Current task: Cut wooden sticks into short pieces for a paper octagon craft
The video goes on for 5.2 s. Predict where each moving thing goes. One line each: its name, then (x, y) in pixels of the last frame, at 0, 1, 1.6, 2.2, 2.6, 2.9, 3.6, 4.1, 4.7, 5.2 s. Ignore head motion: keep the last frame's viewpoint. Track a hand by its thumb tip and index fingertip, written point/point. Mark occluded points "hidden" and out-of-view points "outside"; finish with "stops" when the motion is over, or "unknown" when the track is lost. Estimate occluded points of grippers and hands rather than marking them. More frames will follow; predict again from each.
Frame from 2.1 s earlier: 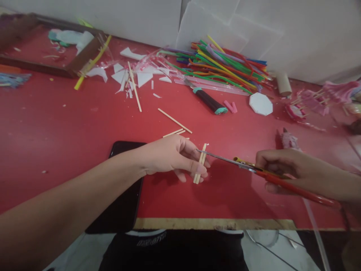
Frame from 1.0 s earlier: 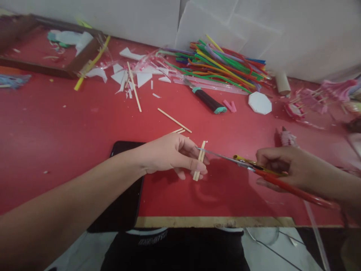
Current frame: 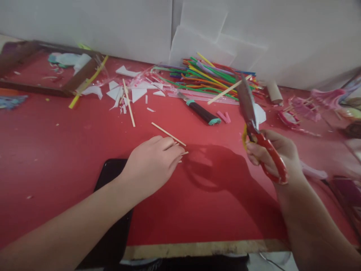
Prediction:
scissors with red and yellow handles: (253, 131) (216, 156) (215, 167) (214, 168) (213, 165) (214, 168) (215, 166) (213, 164) (216, 166) (216, 165)
short wooden stick: (182, 154) (173, 162) hidden hidden hidden hidden hidden hidden hidden hidden
medium wooden stick: (228, 90) (181, 142) (197, 167) (197, 161) (197, 157) (197, 161) (199, 159) stops
left hand: (179, 156)/(182, 154) (187, 148)/(175, 147) (196, 166)/(192, 167) (186, 168)/(190, 165) (185, 160)/(191, 163) (185, 163)/(189, 167) (185, 163)/(192, 167) (182, 161)/(193, 163) (192, 164)/(195, 167) (189, 163)/(196, 167)
right hand: (242, 146)/(253, 147) (215, 169)/(224, 160) (222, 170)/(223, 168) (218, 178)/(227, 176) (216, 175)/(224, 174) (216, 176)/(225, 175) (218, 177)/(226, 173) (216, 176)/(225, 173) (218, 174)/(224, 171) (219, 175)/(227, 173)

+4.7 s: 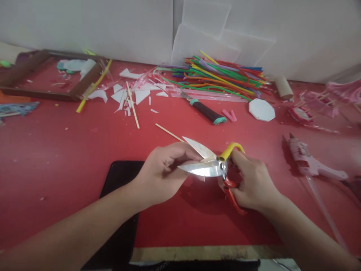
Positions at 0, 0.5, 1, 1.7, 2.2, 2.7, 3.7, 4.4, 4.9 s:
medium wooden stick: (205, 160) (205, 160) (205, 157) (205, 158) (205, 165) (200, 154) (207, 164) (201, 154) (203, 157)
left hand: (197, 166)/(201, 169) (194, 165)/(202, 169) (191, 163)/(201, 164) (190, 164)/(201, 177) (189, 171)/(189, 190) (191, 162)/(202, 167) (195, 170)/(202, 180) (193, 159)/(201, 168) (195, 162)/(196, 178)
right hand: (225, 176)/(232, 173) (225, 176)/(234, 174) (226, 179)/(236, 177) (223, 174)/(236, 174) (227, 179)/(237, 178) (221, 176)/(233, 176) (232, 181)/(241, 181) (215, 176)/(227, 167) (213, 178)/(228, 170)

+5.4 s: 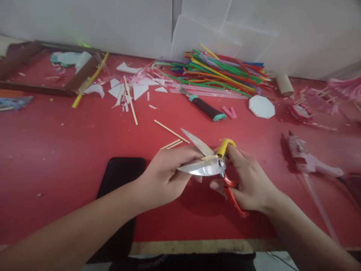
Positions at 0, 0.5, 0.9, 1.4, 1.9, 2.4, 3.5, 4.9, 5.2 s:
scissors with red and yellow handles: (221, 164) (221, 164) (219, 162) (222, 163) (223, 165) (220, 163) (221, 164) (219, 136) (219, 137)
medium wooden stick: (205, 159) (205, 157) (204, 156) (207, 157) (208, 160) (204, 157) (204, 159) (202, 156) (207, 167)
left hand: (193, 164)/(203, 177) (194, 163)/(205, 175) (190, 161)/(198, 161) (189, 162)/(203, 163) (194, 164)/(205, 165) (189, 162)/(205, 165) (194, 166)/(193, 182) (195, 159)/(197, 162) (194, 167)/(198, 168)
right hand: (210, 179)/(221, 165) (224, 174)/(227, 170) (222, 173)/(229, 168) (221, 173)/(229, 166) (227, 177)/(234, 172) (221, 174)/(230, 168) (223, 173)/(233, 171) (236, 157)/(230, 140) (214, 170)/(208, 170)

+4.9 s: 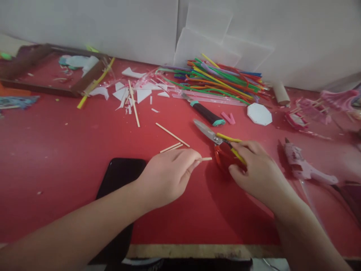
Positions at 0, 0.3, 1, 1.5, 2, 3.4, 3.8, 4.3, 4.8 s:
medium wooden stick: (202, 160) (207, 171) (195, 155) (184, 141) (184, 156) (179, 159) stops
long wooden stick: (173, 135) (173, 135) (173, 135) (173, 135) (173, 135) (171, 133) (178, 119) (221, 143) (214, 148)
left hand: (195, 162)/(197, 165) (193, 170)/(198, 171) (193, 170)/(193, 174) (188, 143)/(192, 144) (186, 158)/(181, 159) (181, 165)/(177, 148) (180, 168)/(175, 149) (179, 160)/(180, 149) (182, 157)/(184, 149)
right hand: (234, 161)/(229, 145) (213, 173)/(207, 173) (209, 176)/(207, 185) (212, 163)/(208, 162) (216, 156)/(212, 155) (172, 128)/(174, 132) (181, 123)/(180, 124) (219, 146)/(219, 141) (215, 152)/(214, 147)

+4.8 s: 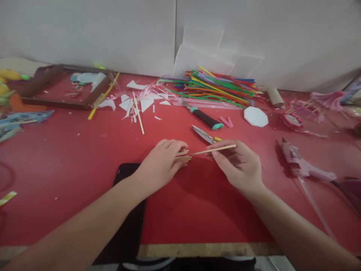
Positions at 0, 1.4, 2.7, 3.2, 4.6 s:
short wooden stick: (183, 160) (186, 155) (197, 161) hidden (194, 166)
long wooden stick: (214, 150) (219, 150) (206, 158) (187, 160) (196, 161)
left hand: (185, 160)/(187, 152) (182, 160)/(179, 164) (192, 167)/(196, 166) (194, 164)/(194, 162) (188, 169)/(192, 171)
right hand: (215, 154)/(214, 149) (220, 149)/(220, 146) (206, 166)/(201, 163) (206, 164)/(199, 159) (203, 167)/(196, 166)

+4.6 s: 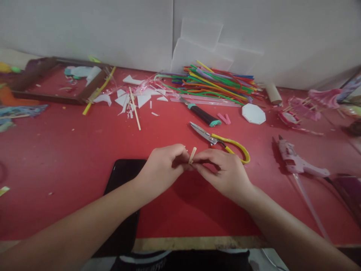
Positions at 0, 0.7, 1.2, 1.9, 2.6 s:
right hand: (198, 163)/(192, 162) (196, 163)/(193, 166) (194, 166)/(194, 168) stops

